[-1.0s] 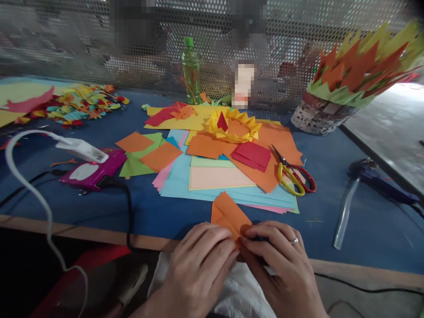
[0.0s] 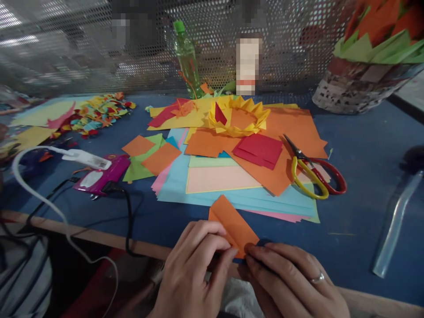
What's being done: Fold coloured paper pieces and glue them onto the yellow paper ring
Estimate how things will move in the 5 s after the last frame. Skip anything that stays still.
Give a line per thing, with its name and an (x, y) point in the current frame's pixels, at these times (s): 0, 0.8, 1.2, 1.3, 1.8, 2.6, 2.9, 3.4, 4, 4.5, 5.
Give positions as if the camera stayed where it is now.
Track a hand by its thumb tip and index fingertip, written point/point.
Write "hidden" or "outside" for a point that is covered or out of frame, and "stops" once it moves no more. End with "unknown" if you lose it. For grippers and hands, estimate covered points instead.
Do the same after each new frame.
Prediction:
folded orange paper piece: (233, 226) (232, 224) (231, 225) (231, 225) (230, 227) (228, 227) (229, 229) (243, 231) (238, 231) (238, 227) (238, 225)
left hand: (225, 246)/(229, 253) (225, 243)/(231, 247) (220, 243)/(228, 232) (218, 242)/(226, 228) (213, 243)/(226, 221) (209, 261)/(229, 243) (222, 274)/(234, 262) (214, 281)/(230, 269) (229, 286)/(233, 254) (225, 287)/(232, 260) (222, 283)/(231, 261)
right hand: (257, 269)/(248, 261) (254, 263)/(239, 256) (252, 264)/(239, 256) (253, 265)/(240, 257) (253, 269)/(240, 259) (252, 268)/(239, 260) (278, 253)/(260, 233) (261, 247)/(246, 247) (251, 255)/(248, 258) (243, 241)/(247, 247) (245, 238)/(248, 244)

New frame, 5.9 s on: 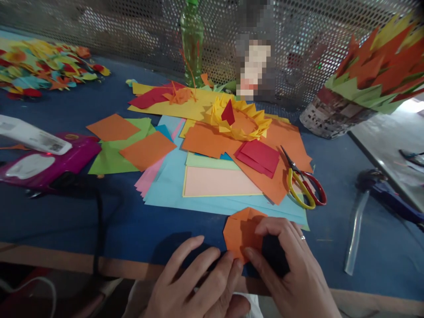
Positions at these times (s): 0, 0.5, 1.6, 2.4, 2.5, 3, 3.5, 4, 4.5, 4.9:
folded orange paper piece: (243, 234) (244, 235) (251, 238) (249, 235) (250, 234) (251, 234) (249, 233) (248, 233) (248, 238) (248, 237)
left hand: (242, 291)/(242, 263) (237, 292)/(240, 267) (233, 247)/(236, 258) (233, 243)/(234, 252) (235, 244)/(234, 251) (233, 246)/(235, 254) (229, 239)/(233, 244) (228, 232)/(229, 228) (223, 225)/(232, 222) outside/(250, 267)
right hand: (255, 245)/(259, 238) (257, 245)/(257, 237) (256, 284)/(243, 267) (252, 279)/(238, 269) (252, 279)/(238, 269) (251, 285)/(239, 270) (244, 281)/(231, 267) (245, 278)/(231, 268) (247, 292)/(233, 272) (249, 297)/(233, 275)

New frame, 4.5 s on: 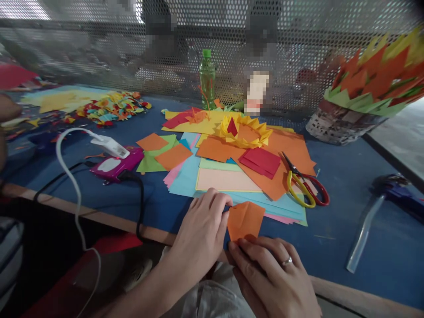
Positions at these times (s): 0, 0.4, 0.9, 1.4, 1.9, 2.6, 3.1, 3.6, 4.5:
folded orange paper piece: (244, 222) (244, 221) (245, 221) (245, 223) (248, 229) (246, 236) (241, 225) (244, 225) (243, 222)
left hand: (224, 210)/(232, 209) (244, 299)/(244, 242) (248, 287)/(236, 239) (245, 274)/(234, 231) (239, 258)/(235, 236) (223, 249)/(239, 245) (237, 255)/(251, 255) (243, 240)/(249, 246) (242, 235)/(247, 245)
right hand: (240, 262)/(230, 246) (243, 267)/(231, 250) (243, 266)/(231, 249) (271, 234)/(264, 209) (270, 219)/(263, 212) (276, 248)/(258, 239) (261, 257)/(248, 244) (269, 263)/(258, 246) (275, 256)/(258, 246)

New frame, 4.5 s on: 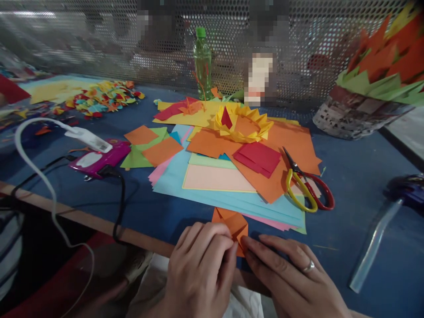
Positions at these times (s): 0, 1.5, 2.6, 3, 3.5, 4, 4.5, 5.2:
left hand: (228, 243)/(233, 255) (221, 239)/(232, 229) (230, 287)/(240, 263) (242, 298)/(242, 261) (246, 308)/(245, 262) (250, 313)/(246, 261) (250, 308)/(247, 256) (250, 301)/(248, 260)
right hand: (264, 269)/(246, 256) (258, 279)/(240, 258) (271, 256)/(247, 227) (251, 234)/(240, 235) (247, 232)/(242, 238) (246, 232)/(242, 238) (248, 237)/(246, 226) (253, 218)/(250, 222)

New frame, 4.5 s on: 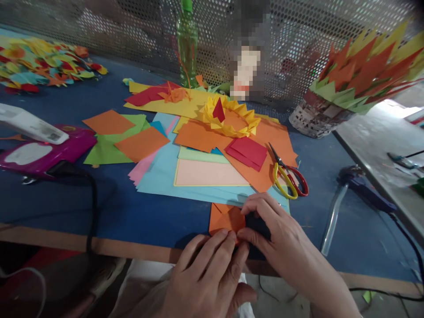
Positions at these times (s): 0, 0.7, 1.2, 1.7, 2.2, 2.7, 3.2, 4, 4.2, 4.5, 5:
left hand: (257, 291)/(247, 245) (254, 285)/(249, 249) (248, 280)/(247, 248) (247, 279)/(248, 248) (240, 281)/(245, 253) (245, 281)/(244, 249) (242, 285)/(243, 252) (250, 286)/(252, 250) (251, 285)/(251, 249) (252, 287)/(249, 249) (254, 287)/(247, 249)
right hand: (245, 227)/(245, 218) (250, 210)/(248, 214) (250, 223)/(239, 223) (250, 221)/(240, 229) (250, 223)/(238, 227) (252, 223)/(242, 231) (255, 230)/(250, 241) (250, 229)/(246, 239) (248, 229)/(246, 240) (246, 231)/(247, 239) (244, 232)/(246, 221)

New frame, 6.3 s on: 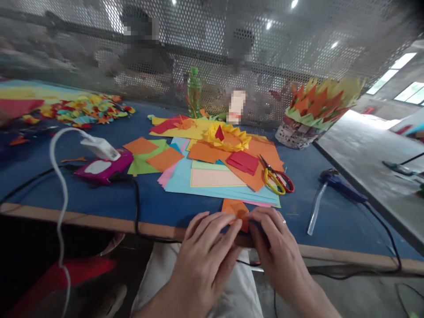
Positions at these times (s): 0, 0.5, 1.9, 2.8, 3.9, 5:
left hand: (235, 243)/(244, 222) (233, 239)/(236, 207) (224, 232)/(233, 227) (223, 235)/(229, 221) (224, 236)/(230, 227) (219, 233)/(227, 227)
right hand: (256, 226)/(246, 217) (237, 247)/(235, 225) (241, 233)/(234, 231) (247, 225)/(235, 222) (240, 221)/(242, 225) (248, 216)/(244, 210)

